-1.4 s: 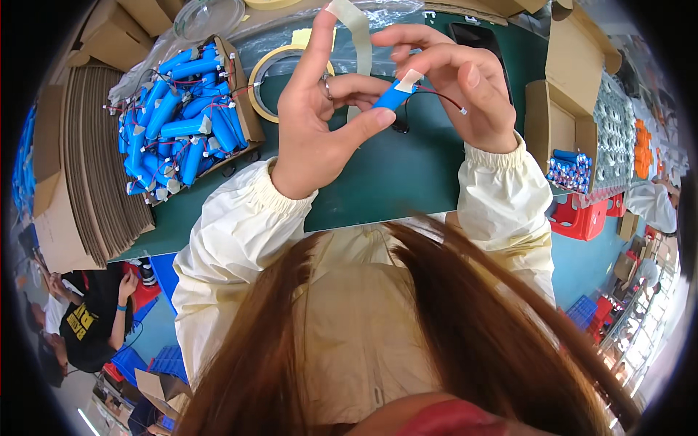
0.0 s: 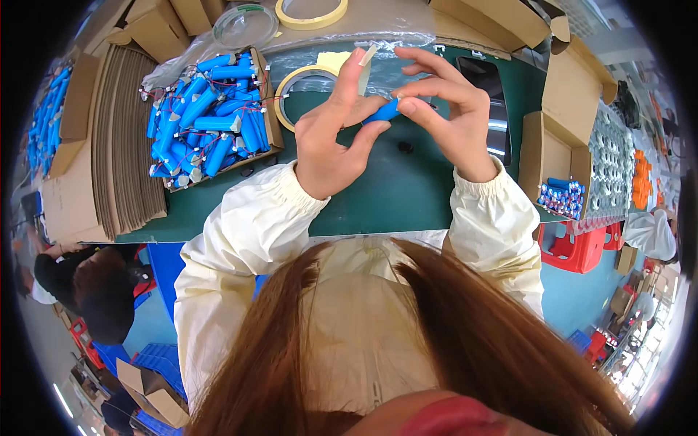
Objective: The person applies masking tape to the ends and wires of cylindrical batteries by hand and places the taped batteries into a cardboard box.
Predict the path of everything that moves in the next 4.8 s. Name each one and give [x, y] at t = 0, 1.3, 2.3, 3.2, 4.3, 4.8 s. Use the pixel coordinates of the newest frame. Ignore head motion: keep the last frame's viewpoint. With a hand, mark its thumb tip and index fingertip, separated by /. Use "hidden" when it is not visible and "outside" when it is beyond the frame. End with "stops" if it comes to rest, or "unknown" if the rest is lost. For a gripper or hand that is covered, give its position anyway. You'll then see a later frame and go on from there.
blue cylindrical battery with wires: [384, 112] [376, 108] [381, 107] [382, 106] [382, 105] [291, 103]
long strip of masking tape: [365, 65] [351, 58] [354, 55] [358, 56] hidden hidden
left hand: [380, 122]/[344, 47] [378, 116]/[331, 41] [378, 120]/[337, 43] [379, 120]/[345, 45] [396, 115]/[353, 39] [403, 106]/[375, 47]
right hand: [400, 107]/[397, 93] [390, 104]/[389, 82] [405, 94]/[397, 78] [393, 104]/[386, 89] [406, 104]/[411, 81] [348, 87]/[351, 55]

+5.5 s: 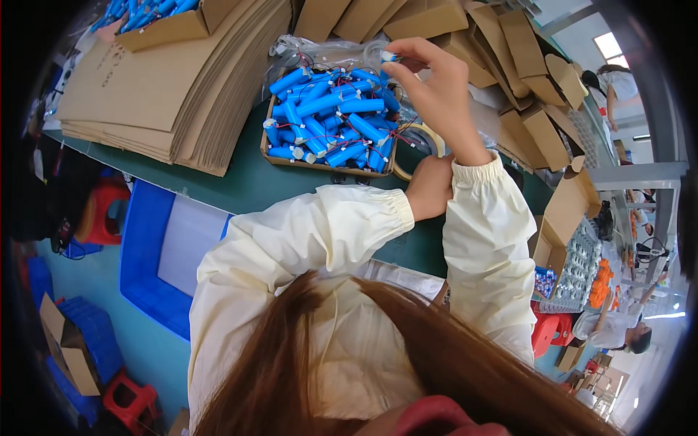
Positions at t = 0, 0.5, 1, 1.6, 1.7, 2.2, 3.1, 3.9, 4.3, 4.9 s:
blue cylindrical battery with wires: [389, 57] [364, 75] [364, 75] [364, 75] [364, 75] [364, 75] hidden hidden hidden hidden
long strip of masking tape: hidden hidden hidden hidden hidden hidden hidden [469, 176] [467, 190] [463, 191]
left hand: [468, 185]/[461, 173] [466, 194]/[466, 182] [464, 191]/[463, 170] [464, 186]/[458, 167] [463, 186]/[459, 166] [451, 179]/[463, 148] [473, 185]/[474, 176] [465, 185]/[474, 166] [461, 193]/[477, 158] [459, 188]/[474, 156]
right hand: [388, 66]/[389, 49] [361, 60]/[356, 43] [376, 67]/[367, 53] [382, 68]/[369, 52] [383, 68]/[370, 53] [375, 76]/[355, 56] [500, 166]/[491, 144] [487, 175]/[475, 169] [478, 180]/[474, 174] [476, 181]/[472, 177]

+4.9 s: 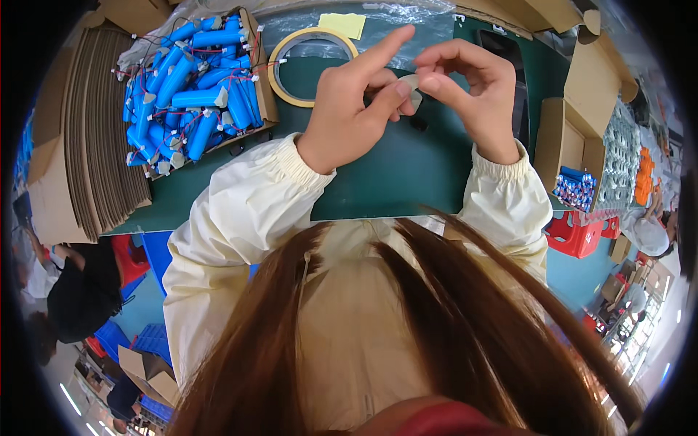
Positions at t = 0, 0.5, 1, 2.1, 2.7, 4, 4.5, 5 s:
long strip of masking tape: [411, 89] [411, 87] [404, 95] [378, 76] [398, 49] [402, 48] [405, 52] [409, 56]
small piece of masking tape: hidden hidden hidden hidden [495, 21] [593, 142] [613, 162] [602, 150]
left hand: [402, 88]/[410, 32] [405, 86]/[407, 87] [405, 88]/[402, 92] [377, 89]/[379, 97] [404, 92]/[421, 71] [404, 99]/[432, 59] [408, 103]/[436, 60] [408, 105]/[436, 62]
right hand: [426, 68]/[421, 64] [426, 65]/[423, 70] [423, 70]/[421, 71] [397, 80]/[398, 78] [511, 50]/[490, 25] [581, 164]/[590, 142] [600, 174]/[608, 157] [588, 170]/[598, 149]

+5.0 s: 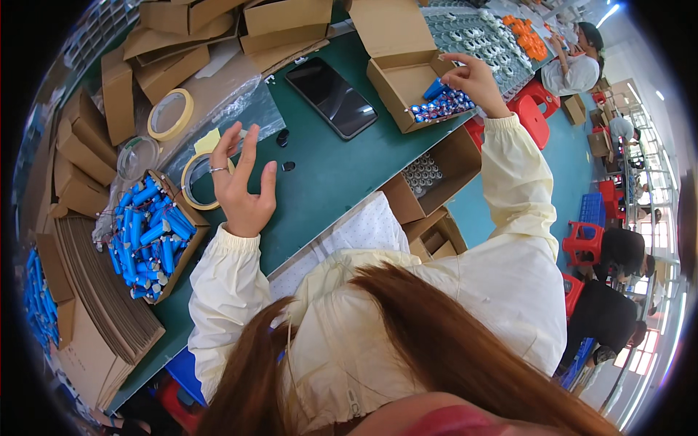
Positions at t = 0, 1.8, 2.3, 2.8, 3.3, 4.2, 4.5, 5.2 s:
long strip of masking tape: [241, 136] [252, 137] [252, 139] hidden hidden [212, 124] [182, 136] [187, 134]
blue cylindrical battery with wires: [434, 89] [430, 84] [432, 73] [453, 71] [346, 110] [243, 141] [247, 144] [251, 149]
small piece of masking tape: [443, 57] hidden hidden hidden [356, 59] [228, 94] [244, 85] [249, 133]
right hand: [448, 80]/[441, 59] [437, 85]/[428, 64] [445, 72]/[443, 53] [468, 70]/[469, 55] [365, 95]/[357, 61] [252, 132]/[228, 99] [266, 105]/[244, 85] [245, 119]/[240, 130]

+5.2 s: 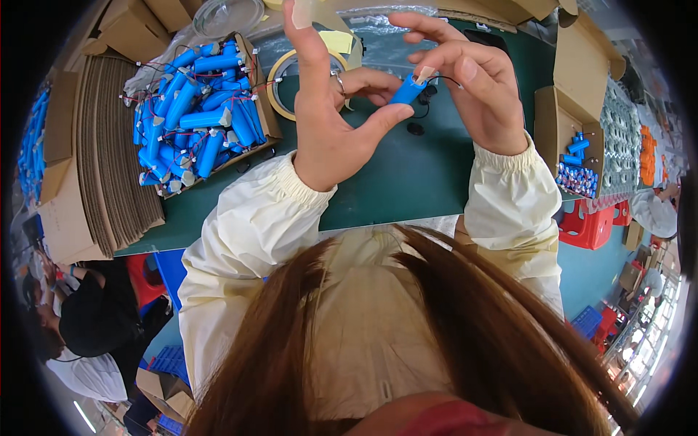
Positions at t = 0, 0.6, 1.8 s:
long strip of masking tape: [325, 15] [324, 19] [325, 34]
blue cylindrical battery with wires: [408, 92] [403, 92] [389, 94]
left hand: [398, 112]/[273, 28] [394, 111]/[273, 28] [390, 100]/[286, 21]
right hand: [434, 55]/[407, 59] [431, 82]/[415, 72] [410, 90]/[400, 79]

